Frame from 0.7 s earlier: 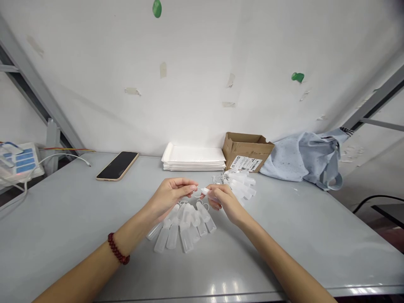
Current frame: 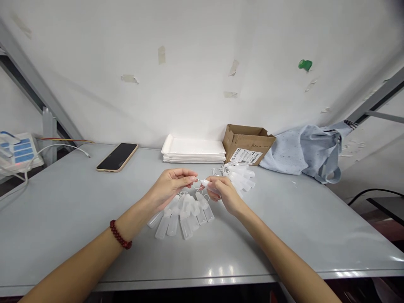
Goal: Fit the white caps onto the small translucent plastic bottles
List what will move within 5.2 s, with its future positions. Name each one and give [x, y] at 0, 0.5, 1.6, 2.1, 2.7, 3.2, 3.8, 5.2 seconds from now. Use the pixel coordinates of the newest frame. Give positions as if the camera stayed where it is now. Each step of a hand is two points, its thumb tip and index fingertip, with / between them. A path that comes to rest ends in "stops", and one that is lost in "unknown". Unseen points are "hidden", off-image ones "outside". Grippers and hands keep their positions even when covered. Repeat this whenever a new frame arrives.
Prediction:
left hand: [196, 178]/[197, 176] [196, 178]/[197, 176] [200, 182]/[198, 180] [199, 180]/[197, 179] [199, 181]/[198, 188] [200, 186]/[199, 192] [198, 178]/[199, 187] [208, 201]/[204, 169]
right hand: [210, 184]/[202, 191] [210, 184]/[203, 192] [207, 185]/[203, 195] [208, 186]/[203, 195] [208, 184]/[203, 194] [207, 188]/[205, 198] [208, 185]/[205, 194] [202, 178]/[197, 182]

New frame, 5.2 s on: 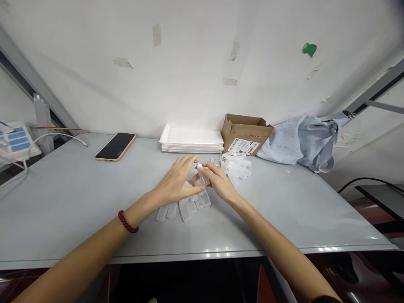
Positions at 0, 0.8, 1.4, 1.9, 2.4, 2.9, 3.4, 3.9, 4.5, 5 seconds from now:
small translucent bottle with white cap: [203, 175] [197, 190] stops
small translucent bottle with white cap: hidden [219, 171] [213, 171] [206, 170] [206, 172] stops
left hand: [205, 188]/[202, 158] [197, 202]/[199, 179] [193, 170]/[194, 169] [191, 161]/[191, 153] [191, 159]/[192, 165] [195, 163]/[195, 168] [195, 164]/[195, 169] [195, 164]/[195, 169] [195, 166]/[195, 171] [196, 168]/[195, 174]
right hand: [200, 166]/[195, 170] [220, 166]/[218, 167] [213, 173]/[212, 166] [203, 171]/[202, 172] [204, 171]/[199, 174] [204, 171]/[198, 174] [204, 171]/[199, 175] [204, 171]/[199, 175] [204, 173]/[200, 178] [205, 175]/[201, 180]

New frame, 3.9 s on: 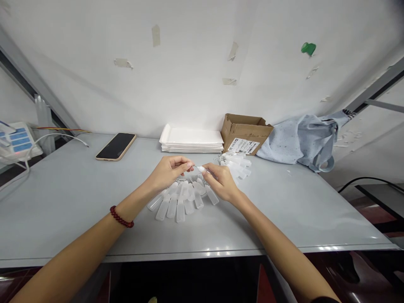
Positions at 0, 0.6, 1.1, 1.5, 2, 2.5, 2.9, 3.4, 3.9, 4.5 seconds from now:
left hand: [194, 163]/[194, 168] [195, 165]/[195, 171] [195, 167]/[194, 173] [195, 169]/[196, 174] [195, 164]/[196, 171] [196, 167]/[194, 172] [196, 170]/[195, 175] [197, 172]/[196, 176] [195, 165]/[194, 172] [196, 172]/[196, 178]
right hand: [203, 170]/[198, 175] [204, 172]/[200, 177] [204, 174]/[201, 179] [204, 175]/[201, 180] [203, 173]/[199, 177] [203, 173]/[200, 178] [203, 176]/[201, 182] [202, 178]/[200, 183] [203, 173]/[200, 178] [200, 177]/[197, 182]

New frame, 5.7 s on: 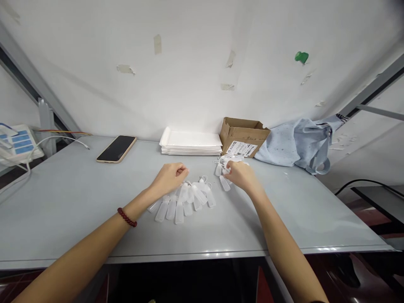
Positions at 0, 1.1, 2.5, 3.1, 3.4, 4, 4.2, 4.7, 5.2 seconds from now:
small translucent bottle with white cap: [226, 170] [213, 165] [211, 169] [211, 170] [211, 170] [209, 173] [208, 174] [210, 170] [207, 172]
left hand: [188, 171]/[187, 177] [191, 164]/[193, 162] [196, 170]/[196, 179] [196, 171]/[196, 179] [195, 172]/[197, 180] [194, 175]/[196, 184] [193, 175]/[195, 184] [194, 172]/[197, 178] [194, 172]/[195, 178]
right hand: [228, 175]/[227, 170] [212, 163]/[209, 165] [212, 166]/[210, 170] [211, 167]/[210, 170] [211, 167]/[210, 171] [209, 170]/[209, 173] stops

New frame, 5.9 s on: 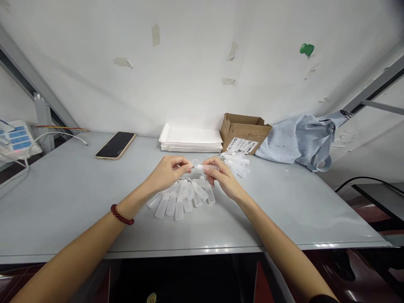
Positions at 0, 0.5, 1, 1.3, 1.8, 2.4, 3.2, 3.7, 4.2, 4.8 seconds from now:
small translucent bottle with white cap: [206, 168] [172, 175] [167, 180] [164, 182] [164, 182] hidden hidden hidden hidden hidden
small translucent bottle with white cap: [225, 185] [225, 185] [226, 184] [226, 179] [212, 168] [207, 172] [207, 172] [208, 172] stops
left hand: [193, 166]/[193, 172] [176, 160]/[171, 165] unknown
right hand: [205, 168]/[204, 169] [217, 166]/[215, 170] [225, 180]/[230, 186] [224, 174]/[230, 181] [209, 166]/[210, 169] [202, 173]/[202, 173] [202, 172]/[202, 173] [202, 172]/[202, 174] [202, 173]/[202, 175] [200, 175]/[200, 176]

